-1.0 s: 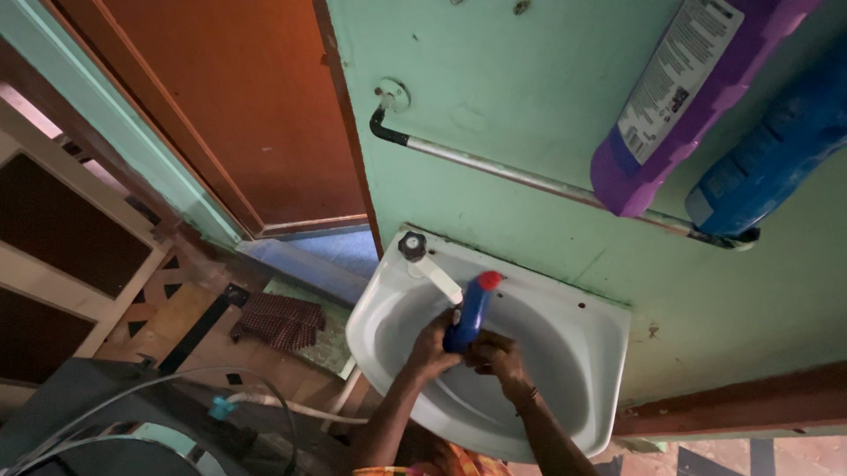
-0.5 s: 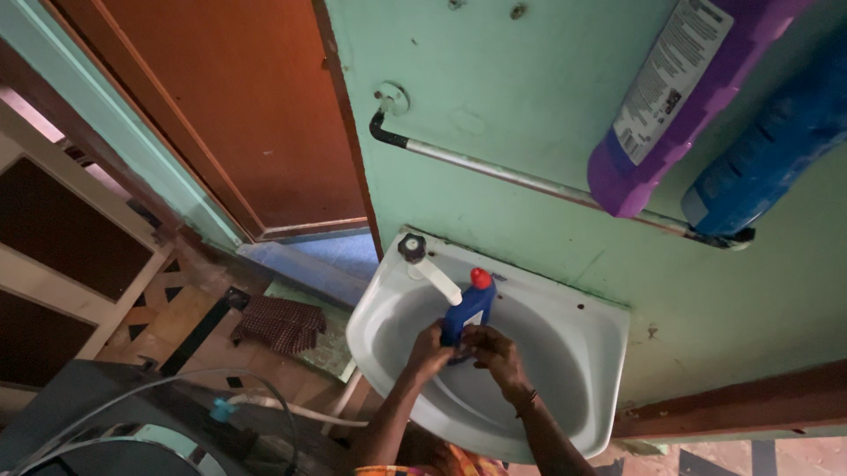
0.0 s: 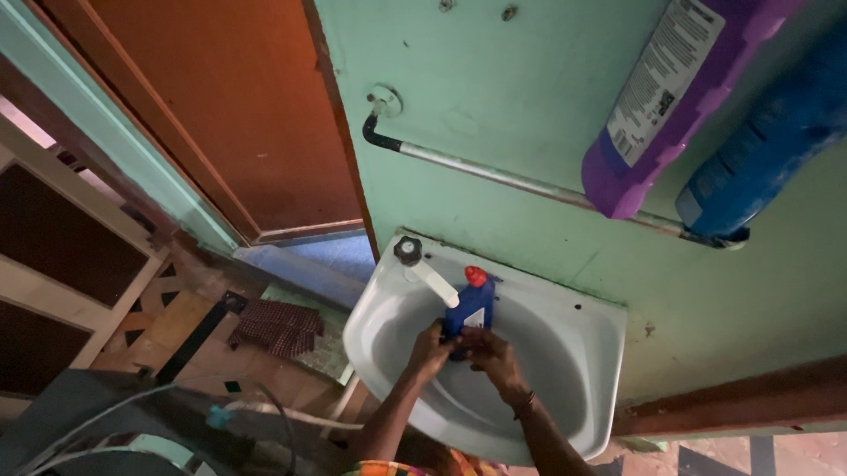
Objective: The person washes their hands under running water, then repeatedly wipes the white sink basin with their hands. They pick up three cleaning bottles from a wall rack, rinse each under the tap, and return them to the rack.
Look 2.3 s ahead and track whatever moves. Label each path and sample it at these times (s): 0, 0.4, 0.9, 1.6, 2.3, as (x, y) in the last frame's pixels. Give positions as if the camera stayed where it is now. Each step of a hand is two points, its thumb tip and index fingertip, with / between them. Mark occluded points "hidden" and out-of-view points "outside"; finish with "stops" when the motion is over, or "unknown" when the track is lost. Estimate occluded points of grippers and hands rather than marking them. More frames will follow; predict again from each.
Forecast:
dark blue bottle with red cap: (471, 311) (473, 312) (475, 330) (510, 308) (569, 69)
left hand: (461, 339)/(453, 328) (461, 340)/(452, 329) (455, 343)/(455, 323) (447, 330)/(445, 308) (445, 332)/(446, 319)
right hand: (471, 353)/(465, 331) (475, 350)/(470, 331) (488, 345)/(484, 332) (507, 343)/(518, 338) (545, 133)/(573, 133)

